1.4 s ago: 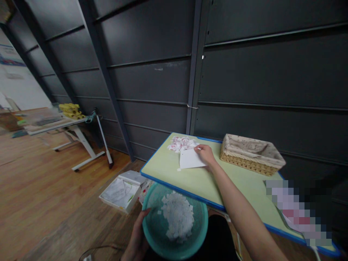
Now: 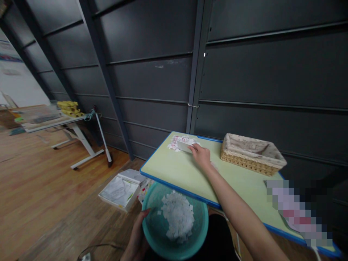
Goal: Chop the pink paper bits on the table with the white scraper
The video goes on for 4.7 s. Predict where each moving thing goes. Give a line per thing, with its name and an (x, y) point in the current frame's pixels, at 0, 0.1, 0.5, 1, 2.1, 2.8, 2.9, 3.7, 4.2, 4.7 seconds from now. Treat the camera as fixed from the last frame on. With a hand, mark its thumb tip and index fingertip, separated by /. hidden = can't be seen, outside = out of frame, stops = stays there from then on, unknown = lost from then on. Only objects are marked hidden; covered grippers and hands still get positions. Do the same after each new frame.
white plastic scraper: (185, 147) (184, 147) (185, 148) (181, 150) (187, 156) (186, 149) (189, 145) (188, 148) (187, 146) (192, 148)
small white paper scrap: hidden hidden (176, 152) (176, 154) (176, 163) hidden hidden hidden hidden hidden
right hand: (190, 147)/(191, 147) (189, 148)/(190, 148) (190, 147)/(191, 148) (188, 149)/(188, 150) (190, 153)/(195, 153) (191, 145)/(192, 147) (194, 144)/(194, 144) (195, 147)/(195, 145) (194, 146)/(195, 145) (199, 145)/(200, 146)

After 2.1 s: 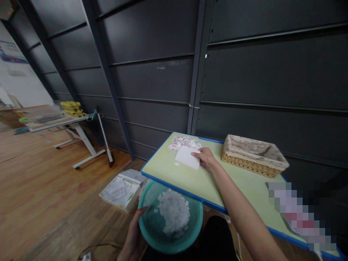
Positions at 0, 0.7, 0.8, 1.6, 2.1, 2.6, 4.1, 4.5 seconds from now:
white plastic scraper: (188, 157) (187, 150) (190, 146) (188, 149) (188, 147) (193, 149) (186, 160) (186, 147)
right hand: (191, 154)/(196, 154) (192, 146)/(193, 148) (195, 145)/(195, 145) (196, 148)/(196, 146) (195, 147)/(196, 146) (200, 146)/(201, 147) (191, 150)/(192, 152) (193, 148)/(193, 146)

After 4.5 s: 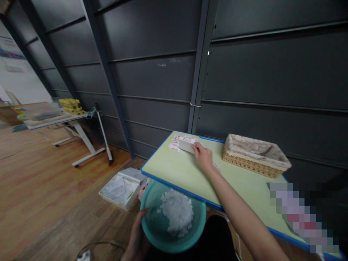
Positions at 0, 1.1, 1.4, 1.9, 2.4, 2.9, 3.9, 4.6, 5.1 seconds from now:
white plastic scraper: (186, 146) (173, 142) (175, 143) (174, 143) (174, 146) (176, 146) (178, 153) (192, 157) (186, 163)
teal basin of paper bits: (173, 215) (174, 216) (173, 215) (172, 215) (174, 216) (174, 215) (172, 215) (177, 220) (177, 222)
left hand: (153, 209)/(157, 204) (150, 208)/(156, 203) (148, 208)/(151, 198) (149, 207)/(152, 196) (149, 207)/(152, 195) (149, 208)/(151, 195) (148, 208)/(151, 201) (155, 211)/(160, 206) (154, 214)/(158, 207)
right hand: (193, 147)/(194, 145) (178, 141)/(177, 140) (180, 141)/(179, 140) (179, 141)/(178, 140) (179, 142)/(179, 140) (181, 141)/(181, 140) (184, 153)/(184, 155) (199, 151)/(202, 154) (194, 160)/(197, 162)

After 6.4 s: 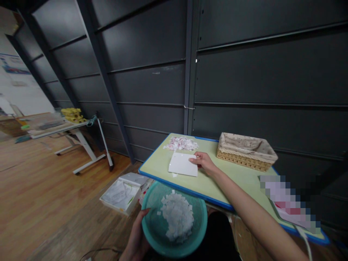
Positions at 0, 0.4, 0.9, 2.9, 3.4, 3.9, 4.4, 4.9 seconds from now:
white plastic scraper: (183, 164) (183, 165) (179, 168) (172, 151) (188, 153) stops
teal basin of paper bits: (175, 218) (173, 217) (174, 218) hidden (179, 221) stops
right hand: (189, 160)/(195, 160) (188, 160)/(195, 162) (187, 161)/(188, 162) (178, 150)/(174, 145) (194, 151)/(193, 147) (192, 153)/(190, 147) (194, 152)/(192, 146) (194, 152)/(193, 146)

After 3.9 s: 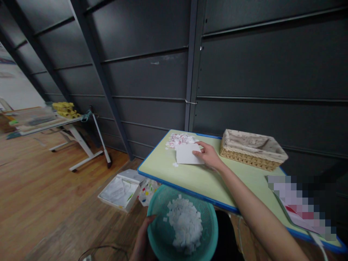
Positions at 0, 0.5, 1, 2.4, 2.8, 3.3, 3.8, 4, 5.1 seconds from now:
white plastic scraper: (189, 154) (190, 151) (191, 152) (189, 155) (188, 157) (185, 168) (193, 147) (192, 147) (174, 156)
teal basin of paper bits: (182, 225) (182, 225) (183, 225) (180, 222) (179, 221) (178, 220) (177, 219) (177, 218) (175, 220)
small white paper scrap: (175, 165) (175, 165) (175, 165) (175, 168) (174, 168) (174, 186) hidden hidden hidden
left hand: (158, 215)/(165, 210) (158, 216)/(163, 213) (157, 215)/(164, 212) (156, 215)/(161, 209) (154, 214)/(159, 212) (153, 212)/(158, 210) (153, 212)/(154, 215) (153, 213)/(155, 213) (156, 212)/(158, 209)
right hand: (195, 152)/(193, 145) (197, 151)/(194, 144) (197, 150)/(196, 144) (195, 153)/(193, 147) (192, 155)/(192, 148) (189, 165)/(187, 159) (198, 147)/(202, 145) (197, 148)/(201, 147) (177, 167)/(175, 164)

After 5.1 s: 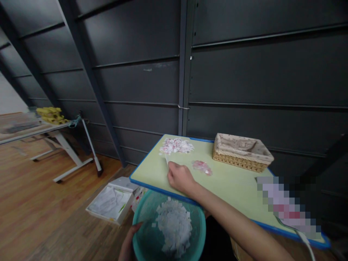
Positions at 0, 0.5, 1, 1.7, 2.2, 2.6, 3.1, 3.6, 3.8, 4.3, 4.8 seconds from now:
white plastic scraper: (167, 162) (191, 155) (180, 150) (169, 147) (177, 150) (183, 152) (182, 151) (177, 167) (175, 177) (180, 166) (185, 145)
teal basin of paper bits: (169, 230) (171, 230) (173, 229) (174, 230) (175, 233) (176, 235) (176, 233) (172, 231) stops
small white paper scrap: hidden hidden hidden (170, 159) (172, 162) (172, 162) (171, 162) (168, 185) (169, 200) hidden hidden
right hand: (171, 173)/(169, 170) (194, 167)/(191, 166) (184, 150)/(184, 147) (174, 147)/(175, 146) (184, 149)/(186, 148) (188, 150)/(190, 149) (187, 150)/(190, 149) (181, 163)/(185, 158) (179, 171)/(183, 164) (183, 160)/(186, 156) (190, 145)/(189, 145)

